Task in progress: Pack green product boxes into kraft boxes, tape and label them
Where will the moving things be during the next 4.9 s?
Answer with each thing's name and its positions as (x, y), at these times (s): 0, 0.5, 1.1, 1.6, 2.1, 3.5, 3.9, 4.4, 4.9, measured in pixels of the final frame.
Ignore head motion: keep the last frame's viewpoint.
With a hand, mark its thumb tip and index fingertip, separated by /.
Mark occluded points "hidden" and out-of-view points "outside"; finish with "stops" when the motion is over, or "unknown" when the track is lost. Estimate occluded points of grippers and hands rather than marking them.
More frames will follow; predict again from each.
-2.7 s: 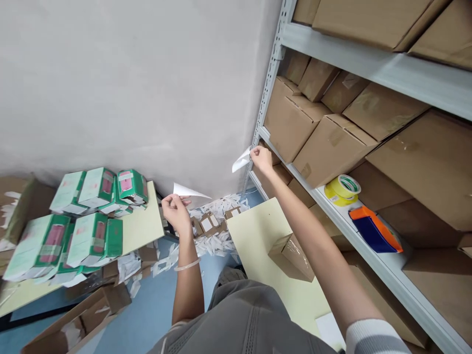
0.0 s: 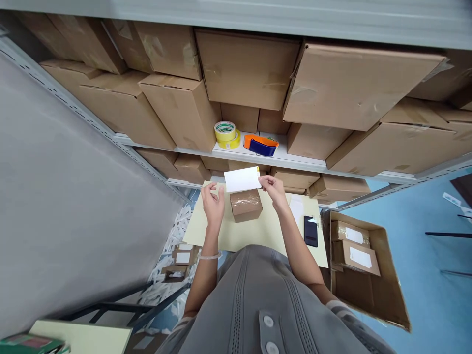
white shipping label: (243, 179) (248, 197) (245, 200) (245, 200) (245, 200) (245, 198) (264, 200) (320, 218) (392, 260)
small taped kraft box: (246, 205) (246, 205) (246, 205) (246, 205) (246, 205) (245, 208) (255, 212) (291, 225) (335, 256)
left hand: (222, 188)/(218, 184) (235, 206)/(235, 208) (233, 207)/(231, 209) (234, 208)/(231, 209) (234, 207)/(235, 202) (236, 203)/(230, 194) (253, 203)/(247, 192) (307, 213)/(302, 200) (378, 246)/(377, 233)
right hand: (259, 178)/(259, 181) (258, 194)/(258, 197) (259, 196)/(258, 200) (260, 198)/(260, 201) (258, 200)/(261, 189) (259, 198)/(258, 191) (280, 204)/(281, 197) (341, 233)/(341, 225) (414, 287)/(413, 284)

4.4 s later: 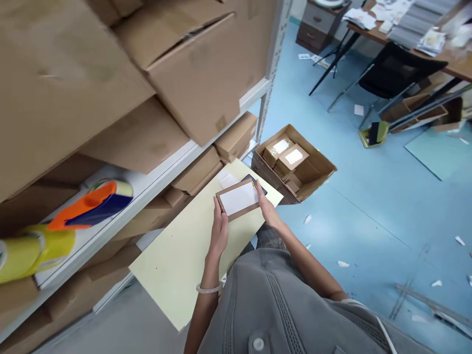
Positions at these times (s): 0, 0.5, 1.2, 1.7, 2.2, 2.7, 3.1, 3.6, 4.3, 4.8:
white shipping label: (239, 199) (302, 168) (311, 148) hidden hidden hidden hidden hidden hidden hidden
small taped kraft box: (239, 200) (281, 181) (284, 164) (294, 181) stops
left hand: (225, 213)/(214, 198) (288, 170)/(282, 156) (303, 139)/(301, 130) (271, 153)/(267, 142) (239, 167)/(232, 155) (218, 189)/(209, 176) (189, 231)/(179, 222) (175, 287)/(165, 281) outside outside
right hand: (260, 196)/(258, 182) (321, 177)/(320, 168) (321, 161)/(328, 157) (331, 168)/(333, 162) (346, 171)/(345, 163) (342, 163)/(335, 155) (305, 149)/(296, 143) (272, 156)/(263, 150) (260, 231)/(253, 225) (232, 341)/(226, 328)

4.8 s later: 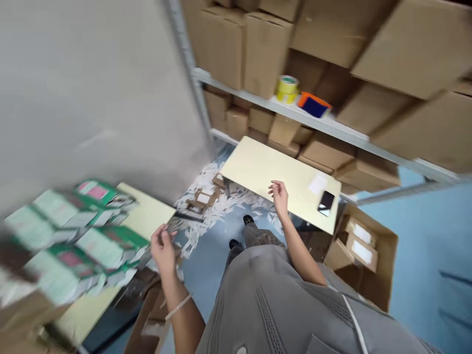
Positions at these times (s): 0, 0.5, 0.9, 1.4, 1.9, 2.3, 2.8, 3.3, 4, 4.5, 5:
green product box: (59, 274) (59, 274) (59, 274) (57, 278) (53, 276) (61, 245) (212, 183) (261, 183) (267, 173) (274, 165) (274, 164)
left hand: (166, 231)/(166, 226) (104, 269)/(106, 263) (66, 298)/(57, 303) (49, 296)/(49, 300) (46, 291)/(57, 283) (65, 262)/(69, 250) (211, 205)/(203, 186) (256, 191)/(257, 181) (259, 169)/(267, 164) (268, 169)/(271, 169) (269, 159)/(271, 162)
right hand: (274, 185)/(272, 183) (200, 168)/(201, 167) (141, 174)/(144, 174) (75, 266)/(75, 263) (37, 293)/(47, 273) (55, 254)/(66, 232) (213, 187)/(215, 182) (264, 187)/(262, 185) (273, 174)/(268, 174) (274, 165)/(276, 171) (284, 168)/(281, 171)

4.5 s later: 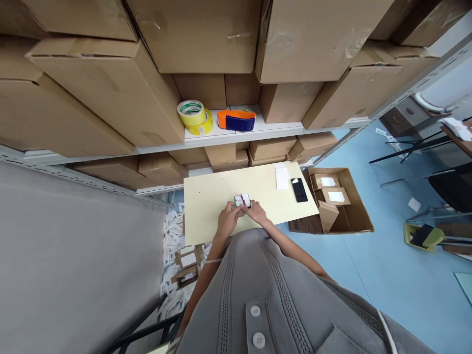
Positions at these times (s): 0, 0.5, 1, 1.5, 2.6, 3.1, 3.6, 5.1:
pale blue thermos bottle: hidden (243, 203) (243, 203) (241, 203) (265, 187) (276, 186) (261, 177) (191, 84)
left hand: (240, 213)/(243, 209) (234, 206)/(237, 203) (239, 205)/(241, 201) (240, 214)/(241, 202) (243, 209)/(237, 195) (262, 198)/(251, 177) (241, 179)/(235, 175) (217, 122)/(193, 101)
right hand: (242, 205)/(248, 205) (253, 200)/(252, 202) (247, 204)/(246, 199) (241, 209)/(243, 196) (266, 185)/(271, 175) (293, 187)/(282, 190) (283, 183)/(281, 170) (267, 81)/(243, 89)

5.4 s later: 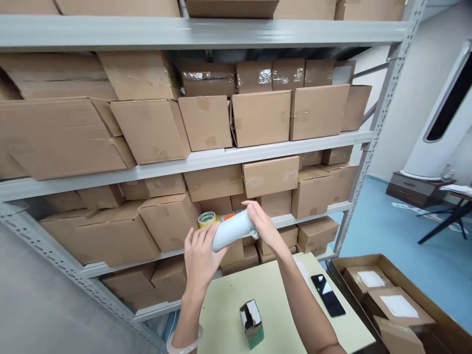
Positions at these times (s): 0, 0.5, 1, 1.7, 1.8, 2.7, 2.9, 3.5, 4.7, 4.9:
pale blue thermos bottle: (234, 229) (244, 232) (260, 243) (256, 247) (259, 249) (380, 252) (376, 260) (348, 268) (370, 278) (373, 293)
left hand: (227, 242)/(221, 224) (237, 248)/(217, 222) (257, 262)/(253, 238) (250, 259)/(244, 241) (252, 259)/(248, 242) (328, 262)/(320, 225) (343, 272)/(339, 235) (335, 273)/(349, 257) (364, 292)/(360, 260) (347, 287)/(369, 272)
right hand: (249, 207)/(243, 206) (266, 225)/(261, 234) (248, 250)/(243, 253) (288, 227)/(275, 232) (288, 227)/(278, 231) (361, 254)/(353, 250) (347, 259)/(344, 258) (409, 276)/(379, 268) (386, 284)/(369, 277) (436, 299)/(400, 285)

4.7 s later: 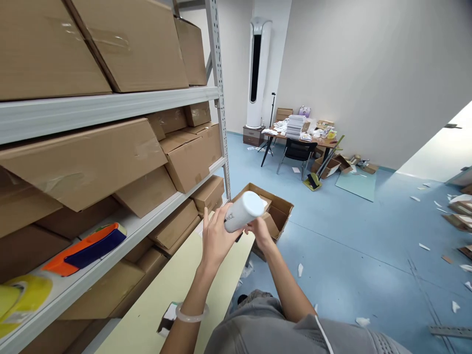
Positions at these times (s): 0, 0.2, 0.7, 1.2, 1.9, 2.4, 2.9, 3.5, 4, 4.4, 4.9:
green product box: (170, 320) (170, 320) (170, 320) (170, 320) (170, 320) (170, 320) outside outside outside (153, 353) (160, 341)
pale blue thermos bottle: (243, 211) (246, 221) (236, 221) (240, 241) (203, 232) (193, 265) (168, 307) (163, 327) (179, 322) (182, 314) (182, 314)
left hand: (241, 225)/(234, 204) (232, 230)/(240, 210) (237, 236)/(230, 211) (237, 236)/(246, 237) (212, 248)/(206, 222) (180, 298)/(171, 276) (175, 335)/(172, 325) (185, 336)/(159, 329) (186, 337)/(165, 327) (192, 340)/(163, 324) (182, 334)/(172, 317)
right hand: (251, 208)/(243, 209) (268, 202)/(255, 204) (248, 229)/(247, 202) (265, 217)/(248, 202) (233, 219)/(216, 230) (197, 245)/(194, 248) (159, 304)/(158, 281) (151, 339)/(145, 313) (178, 334)/(163, 332) (185, 307)/(172, 307) (186, 307)/(186, 306)

